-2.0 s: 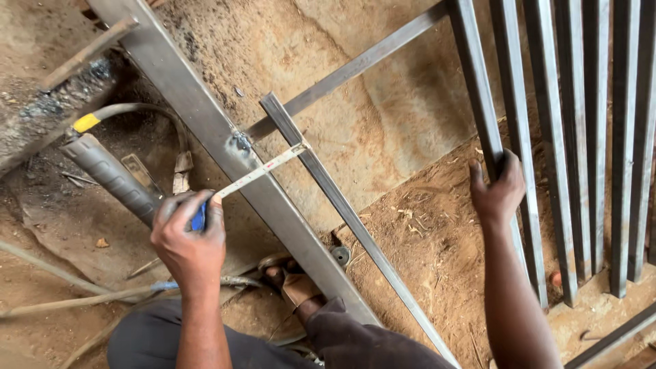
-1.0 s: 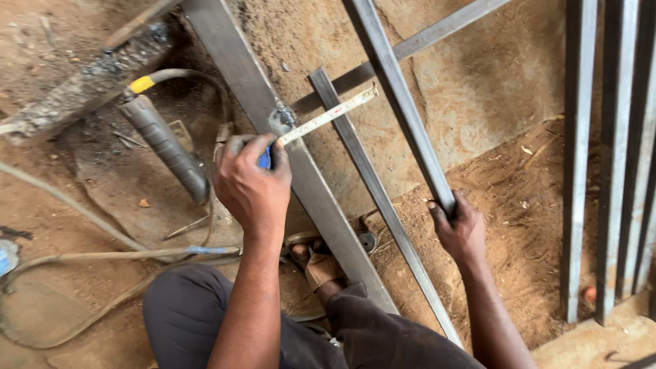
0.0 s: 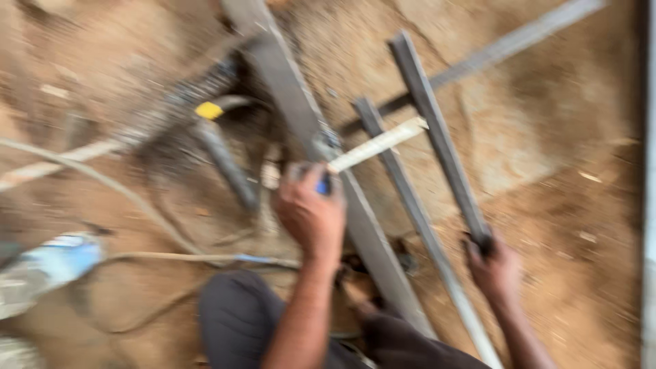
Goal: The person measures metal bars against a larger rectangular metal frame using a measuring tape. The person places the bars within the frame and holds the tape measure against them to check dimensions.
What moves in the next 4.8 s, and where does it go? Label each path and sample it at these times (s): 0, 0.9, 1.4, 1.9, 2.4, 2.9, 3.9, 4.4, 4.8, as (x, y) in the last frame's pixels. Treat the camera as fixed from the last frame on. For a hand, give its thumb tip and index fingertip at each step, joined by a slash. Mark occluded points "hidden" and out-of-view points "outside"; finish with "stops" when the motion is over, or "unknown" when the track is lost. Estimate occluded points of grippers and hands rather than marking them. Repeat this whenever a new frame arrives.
blue tape measure: (325, 182) (321, 185) (323, 186) (322, 185) (321, 185) (321, 183) (322, 184) (312, 190) (306, 199)
square steel bar: (466, 200) (465, 208) (466, 210) (467, 209) (467, 210) (464, 205) (464, 205) (470, 215) (470, 215)
square steel bar: (650, 205) (650, 205) (650, 205) (650, 205) (650, 205) (650, 205) (650, 205) (650, 205) outside
left hand: (334, 179)/(323, 171) (330, 179)/(323, 174) (329, 177)/(325, 171) (330, 175)/(324, 170) (329, 175)/(324, 170) (328, 175)/(322, 169) (330, 175)/(325, 169) (328, 179)/(322, 172) (318, 191)/(313, 186)
right hand: (465, 239)/(476, 236) (463, 238)/(476, 243) (463, 239)/(477, 243) (464, 239)/(478, 243) (464, 238)/(477, 243) (463, 238)/(476, 243) (464, 239)/(475, 238) (561, 210)/(632, 205) (620, 198)/(633, 208)

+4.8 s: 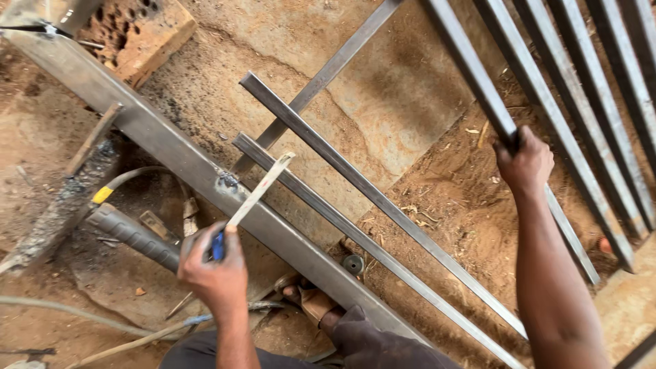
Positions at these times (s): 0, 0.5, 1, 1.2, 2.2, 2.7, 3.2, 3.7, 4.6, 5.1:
blue tape measure: (219, 244) (238, 189) (258, 180) (259, 177) (253, 184) (254, 181) (254, 182) (249, 198) (290, 139) (298, 140)
square steel bar: (515, 144) (443, 167) (415, 174) (415, 174) (409, 177) (406, 174) (403, 170) (407, 177) stops
square steel bar: (562, 135) (562, 135) (562, 135) (562, 135) (562, 135) (562, 135) (562, 135) (568, 139) (468, 160) (462, 167)
left hand: (229, 232)/(222, 230) (251, 185)/(243, 183) (267, 177)/(262, 177) (268, 174)/(263, 172) (264, 177)/(257, 178) (263, 176)/(257, 176) (264, 176)/(258, 177) (262, 187)/(256, 185) (295, 139)/(290, 139) (300, 137)/(298, 139)
right hand: (497, 142)/(509, 147) (441, 190)/(459, 195) (430, 204)/(445, 206) (428, 202)/(444, 207) (425, 208)/(444, 215) (423, 209)/(443, 212) (423, 210)/(442, 213) (516, 127)/(565, 114) (460, 176)/(480, 183) (456, 180)/(473, 187)

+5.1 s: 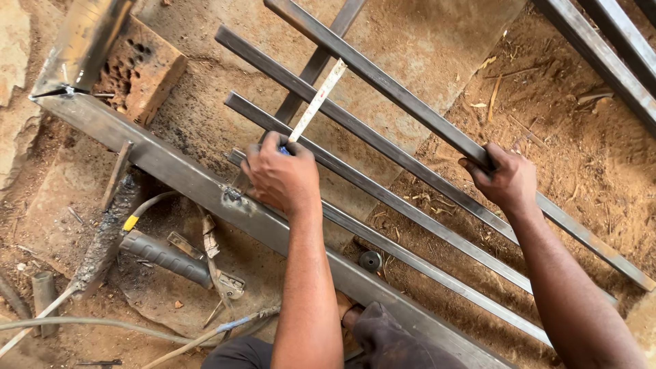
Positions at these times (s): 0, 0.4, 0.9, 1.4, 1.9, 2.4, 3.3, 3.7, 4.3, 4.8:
blue tape measure: (287, 148) (287, 150) (284, 155) (283, 154) (284, 155) (272, 162) (294, 108) (304, 94) (305, 96) (300, 100)
square steel bar with rusty end: (605, 62) (605, 62) (605, 62) (605, 62) (605, 62) (605, 62) (492, 85) (498, 101) (494, 112) (492, 113)
left hand: (288, 144)/(286, 147) (290, 145)/(286, 147) (286, 149)/(284, 153) (286, 149)/(283, 151) (287, 149)/(284, 153) (283, 154)/(277, 155) (299, 109)/(291, 105) (309, 107)/(293, 90) (309, 104)/(299, 94) (304, 103)/(301, 101)
right hand: (465, 161)/(485, 165) (464, 166)/(484, 170) (460, 167)/(482, 172) (459, 167)/(482, 171) (461, 169)/(481, 173) (518, 100)/(560, 70) (502, 108)/(521, 112) (494, 118)/(515, 119) (485, 124)/(506, 126) (485, 124)/(504, 125)

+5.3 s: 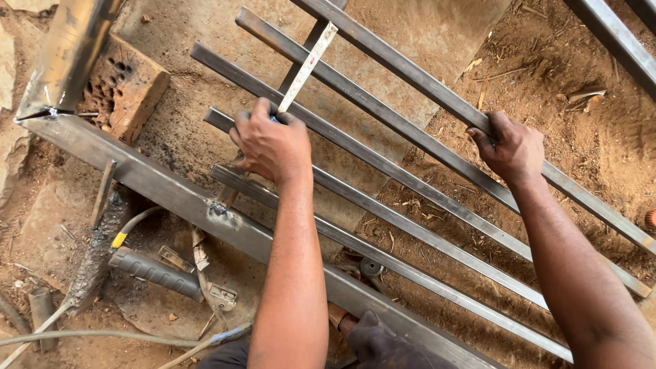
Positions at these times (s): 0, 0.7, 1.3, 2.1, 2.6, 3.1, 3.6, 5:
blue tape measure: (278, 116) (269, 117) (286, 90) (308, 57) (305, 60) (304, 64) (304, 64) (247, 65)
square steel bar with rusty end: (474, 120) (462, 111) stops
square steel bar: (618, 46) (627, 49) (534, 52) (505, 82) stops
left hand: (282, 118)/(278, 117) (276, 111)/(271, 115) (290, 92)/(285, 90) (308, 68)/(291, 42) (305, 73)/(289, 50) (303, 74)/(288, 54) (305, 75)/(290, 56) (259, 58)/(251, 60)
right hand: (469, 130)/(489, 129) (547, 25)/outside (528, 63)/(535, 65) (494, 94)/(514, 92) (496, 96)/(511, 97) (489, 95)/(511, 96) (490, 95)/(509, 95) (493, 95)/(511, 84)

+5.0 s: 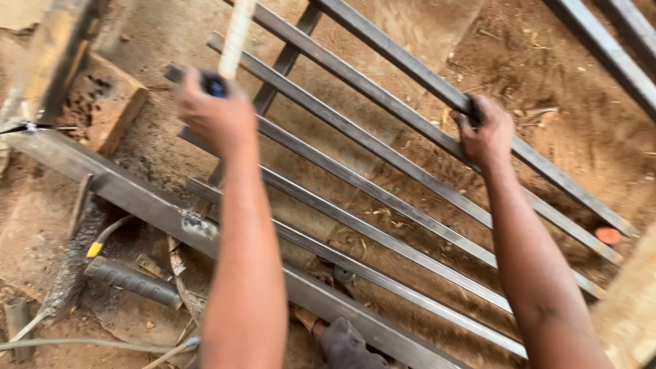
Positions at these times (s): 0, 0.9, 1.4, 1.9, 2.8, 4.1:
blue tape measure: (215, 85) outside hidden hidden outside (383, 334)
square steel bar: (461, 105) (446, 96) stops
square steel bar: (610, 56) (610, 56) (610, 56) (610, 56) (557, 18) outside
left hand: (227, 78)/(219, 80) outside unknown
right hand: (452, 113)/(469, 102) outside unknown

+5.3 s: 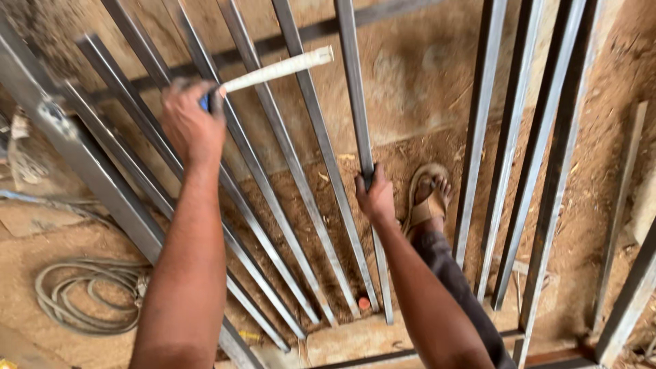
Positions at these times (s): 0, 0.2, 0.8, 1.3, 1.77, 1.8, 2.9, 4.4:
blue tape measure: (210, 100) (221, 97) (225, 102) (219, 100) (219, 101) (219, 101) (222, 132) hidden
left hand: (222, 95)/(211, 90) (231, 94)/(219, 86) (230, 100)/(220, 90) (225, 96)/(218, 87) (226, 96)/(219, 88) (226, 96)/(219, 88) (236, 129)/(225, 121) unknown
right hand: (358, 176)/(368, 172) (360, 177)/(367, 172) (363, 185)/(368, 178) (361, 184)/(365, 177) (361, 183)/(365, 178) (361, 184)/(365, 178) (370, 180)/(385, 160) outside

